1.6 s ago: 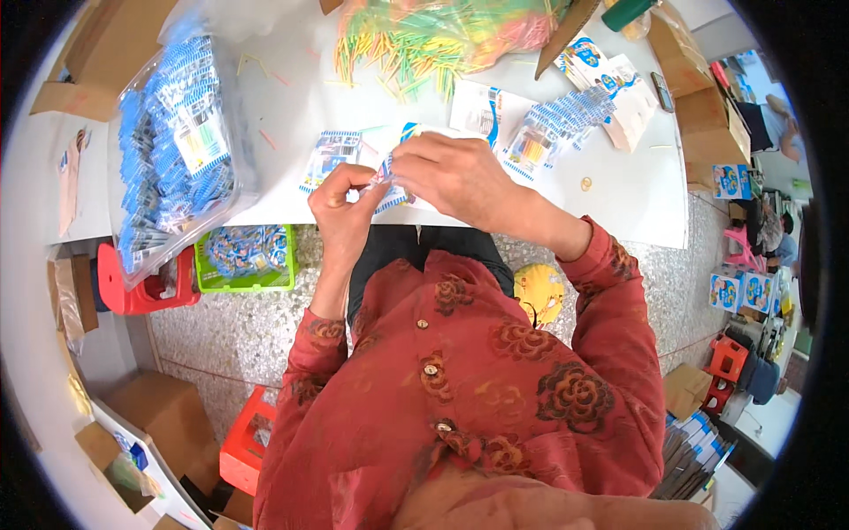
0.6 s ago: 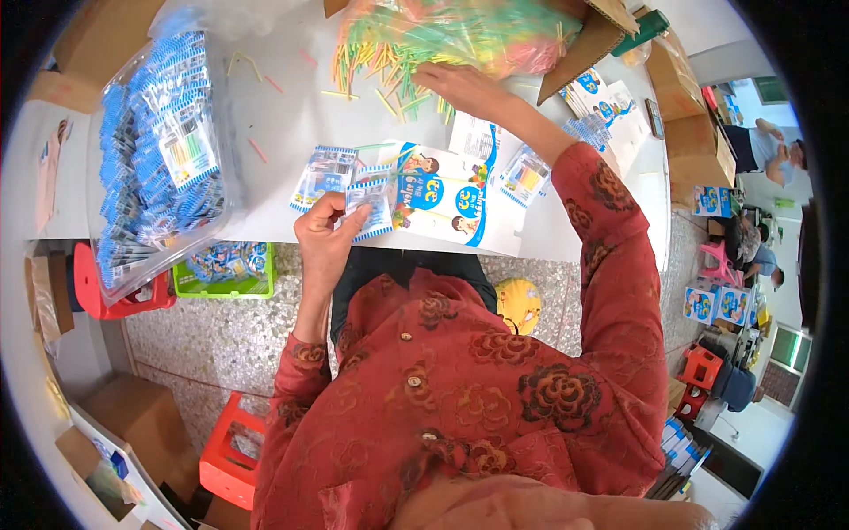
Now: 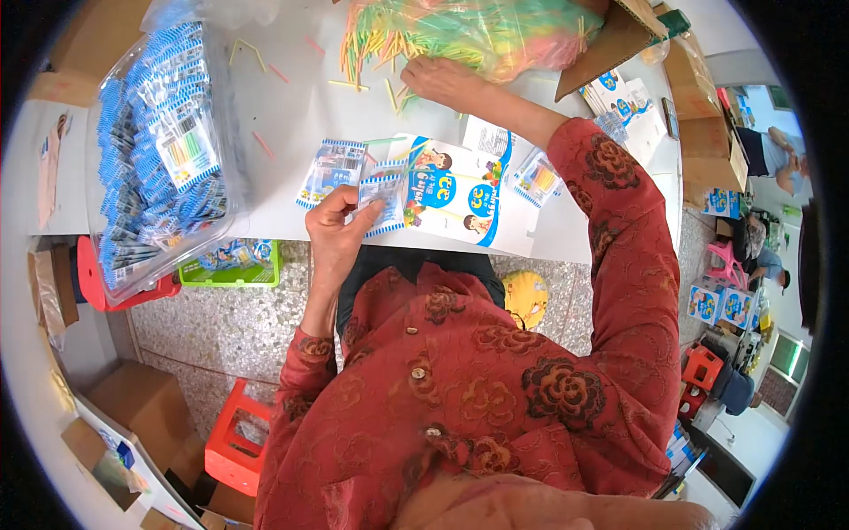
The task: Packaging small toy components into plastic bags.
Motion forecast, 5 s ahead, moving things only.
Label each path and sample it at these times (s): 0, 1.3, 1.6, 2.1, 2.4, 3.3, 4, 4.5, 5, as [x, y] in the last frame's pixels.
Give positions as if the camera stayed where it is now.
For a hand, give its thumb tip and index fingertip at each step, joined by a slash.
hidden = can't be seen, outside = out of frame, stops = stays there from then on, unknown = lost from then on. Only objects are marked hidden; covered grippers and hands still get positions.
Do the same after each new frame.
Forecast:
small blue-and-white plastic bag: [382, 203] [390, 201] [390, 196] [406, 188] [413, 190] [419, 192] [425, 186] [406, 184] [367, 179]
bunch of thin colored sticks: hidden [459, 96] [449, 102] [464, 127] [460, 144] [474, 149] [460, 154] hidden hidden
left hand: [376, 208]/[370, 209] [387, 206]/[384, 205] [386, 200]/[380, 200] [398, 192]/[389, 190] [405, 196]/[397, 191] [416, 201]/[407, 196] [420, 197]/[417, 189] [419, 186]/[418, 175] [368, 193]/[364, 181]
right hand: [427, 82]/[419, 77] [450, 100]/[446, 91] [445, 99]/[443, 90] [459, 126]/[446, 122] [453, 142]/[443, 139] [459, 156]/[453, 146] [447, 170]/[440, 158] [408, 174]/[381, 146] [432, 108]/[418, 94]

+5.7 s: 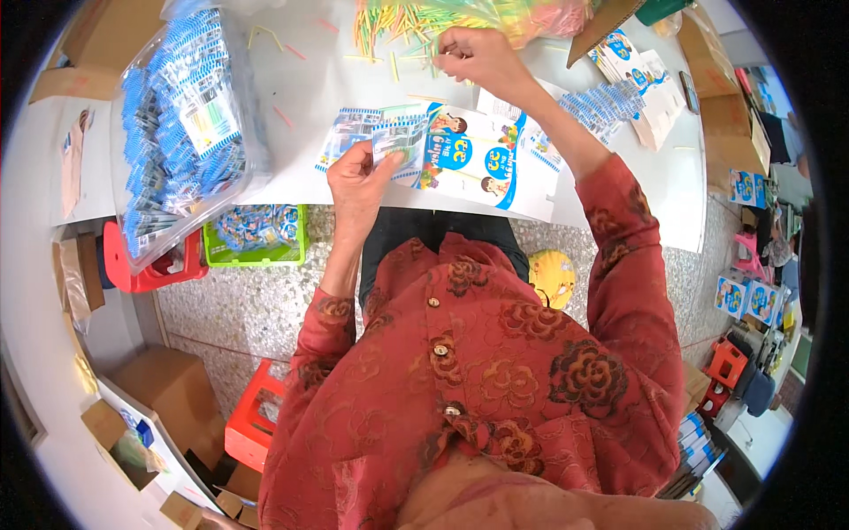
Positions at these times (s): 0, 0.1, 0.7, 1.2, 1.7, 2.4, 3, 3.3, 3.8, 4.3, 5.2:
small blue-and-white plastic bag: [399, 143] [408, 141] [424, 144] [428, 149] [427, 143] [430, 140] [485, 158] [512, 177] [524, 187] [559, 160] [555, 144]
few green and yellow sticks: [436, 56] [441, 60] [445, 90] [433, 102] [423, 110] hidden hidden hidden hidden hidden hidden
left hand: [396, 155]/[392, 148] [403, 155]/[400, 148] [414, 154]/[410, 148] [419, 159]/[414, 150] [423, 151]/[419, 140] [416, 149]/[411, 141] [461, 155]/[459, 139] [471, 158]/[470, 143] [468, 168]/[462, 172] [464, 173]/[466, 161] [336, 135]/[318, 124]
right hand: [437, 68]/[438, 65] [438, 71]/[441, 70] [444, 98]/[440, 93] [429, 116]/[424, 107] [430, 115]/[423, 103] [495, 110]/[477, 93] [512, 116]/[485, 85] [524, 133]/[509, 107] [526, 169]/[521, 157] [547, 146]/[550, 134] [573, 128]/[587, 114]

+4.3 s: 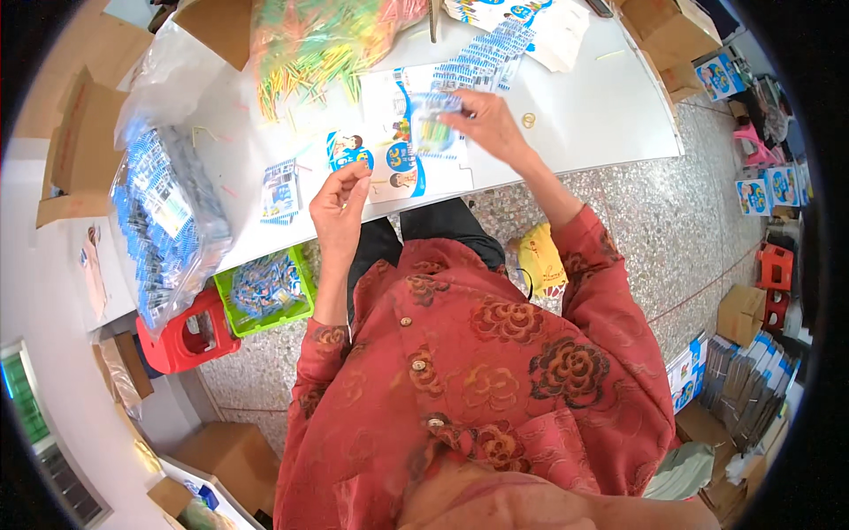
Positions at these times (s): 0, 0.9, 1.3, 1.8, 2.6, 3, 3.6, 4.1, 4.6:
small blue-and-white plastic bag: [435, 126] [411, 119] stops
small blue-and-white plastic bag: [280, 189] [284, 188] [282, 182] [294, 184] [318, 191] [359, 207] [394, 219] [342, 200] [317, 201]
left hand: [363, 180]/[363, 169] [279, 191]/[262, 188] [267, 183]/[257, 185] [279, 187]/[283, 185] [325, 195]/[320, 197] [369, 204]/[360, 209] [404, 216]/[394, 218] [346, 207]/[343, 204] [321, 206]/[318, 198]
right hand: [439, 120]/[441, 108] [466, 91]/[470, 72] [421, 106]/[413, 98] [305, 155]/[300, 141] [318, 176]/[300, 158] [366, 202]/[352, 190] [396, 205]/[392, 191] [349, 136]/[340, 131] [351, 57]/[342, 56]

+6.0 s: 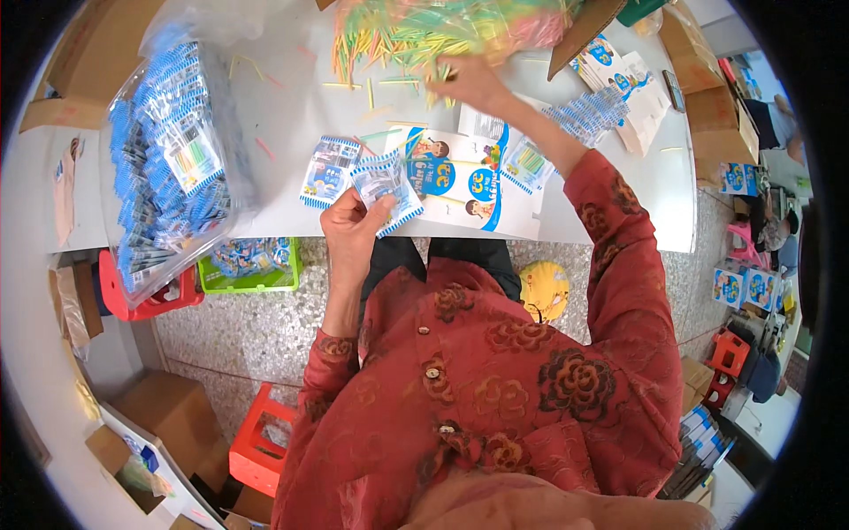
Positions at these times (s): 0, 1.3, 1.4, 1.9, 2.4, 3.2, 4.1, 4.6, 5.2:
small blue-and-white plastic bag: [387, 191] [404, 159] [404, 159] [411, 159] [411, 133] [409, 99] [195, 154] [193, 163] [193, 163]
bunch of thin colored sticks: [439, 82] [453, 100] [456, 99] [442, 109] [421, 94] hidden hidden hidden hidden
left hand: [387, 200]/[384, 184] [400, 161]/[390, 165] [401, 161]/[389, 164] [408, 162]/[393, 164] [411, 142]/[404, 138] [382, 119]/[388, 116] [185, 169]/[179, 161] [196, 167]/[179, 162] [331, 180]/[306, 163]
right hand: [426, 77]/[432, 66] [435, 110]/[431, 99] [438, 111]/[433, 101] [427, 117]/[424, 108] [411, 99]/[403, 82] [432, 93]/[436, 88] [426, 150]/[415, 150] [424, 147]/[417, 142] [366, 149]/[360, 132]

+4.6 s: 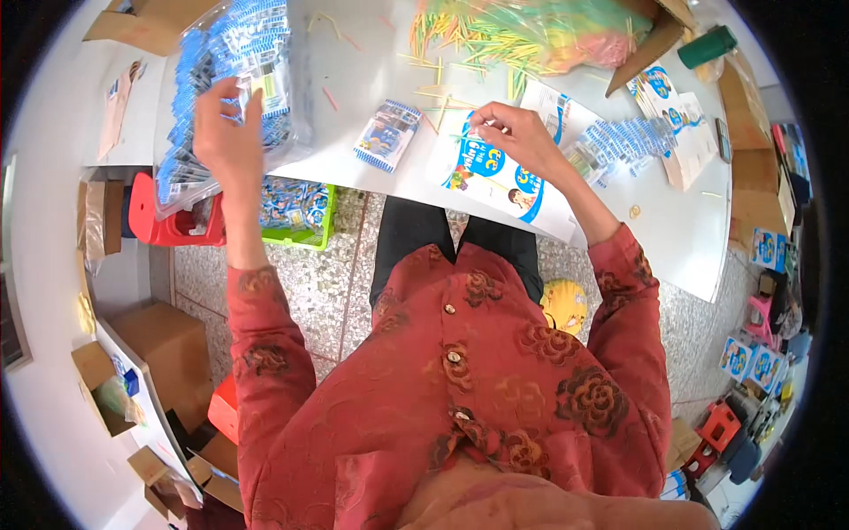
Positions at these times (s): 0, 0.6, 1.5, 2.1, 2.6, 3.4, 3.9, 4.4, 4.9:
small blue-and-white plastic bag: [387, 135] [391, 134] [385, 137] [428, 154] [437, 167] [457, 184] [387, 181] stops
left hand: [263, 96]/[248, 86] [385, 145]/[365, 123] [384, 143]/[368, 131] [413, 160]/[412, 162] [431, 174]/[424, 178] [446, 195]/[442, 188] [389, 189]/[380, 199] [392, 191]/[385, 199] [391, 192]/[386, 193]
right hand: [481, 130]/[475, 125] [425, 121]/[423, 105] [402, 125]/[407, 117] [432, 149]/[445, 139] [454, 160]/[444, 130] [460, 192]/[462, 183] [446, 123]/[442, 110] [457, 91]/[452, 87] [485, 65]/[477, 55]

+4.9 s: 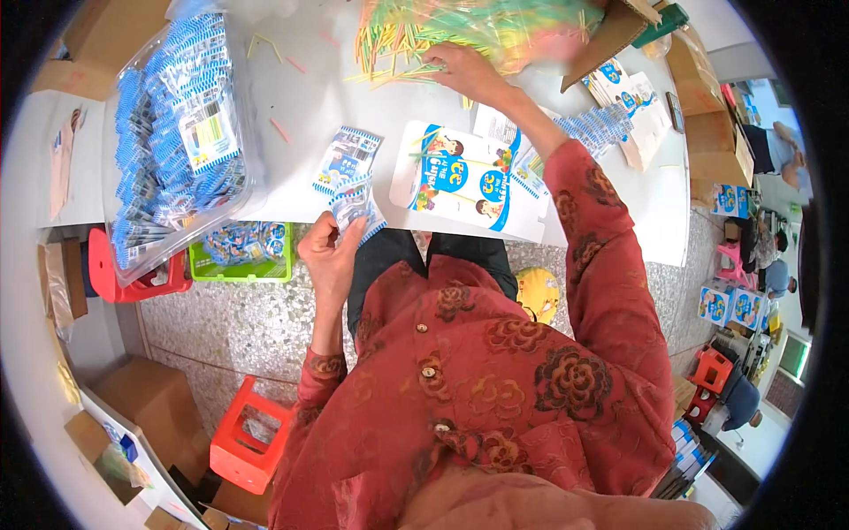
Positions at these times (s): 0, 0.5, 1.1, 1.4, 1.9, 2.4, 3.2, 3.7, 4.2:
small blue-and-white plastic bag: [357, 211] [368, 205] [368, 202] [371, 203] [369, 208] [374, 208] [373, 207] [377, 210] [380, 208]
bunch of thin colored sticks: hidden hidden hidden hidden hidden hidden [381, 99] [388, 101] [456, 76]
left hand: [357, 221]/[352, 222] [369, 215]/[365, 220] [370, 213]/[367, 219] [371, 215]/[368, 220] [369, 219]/[365, 227] [374, 218]/[370, 225] [374, 221]/[372, 221] [379, 222]/[375, 225] [381, 219]/[376, 226]
right hand: [436, 72]/[426, 63] [442, 67]/[426, 56] [424, 77]/[416, 64] [415, 92]/[407, 73] [407, 104]/[392, 90] [426, 99]/[421, 79] [408, 109]/[401, 107] [415, 104]/[407, 103] [449, 85]/[448, 77]

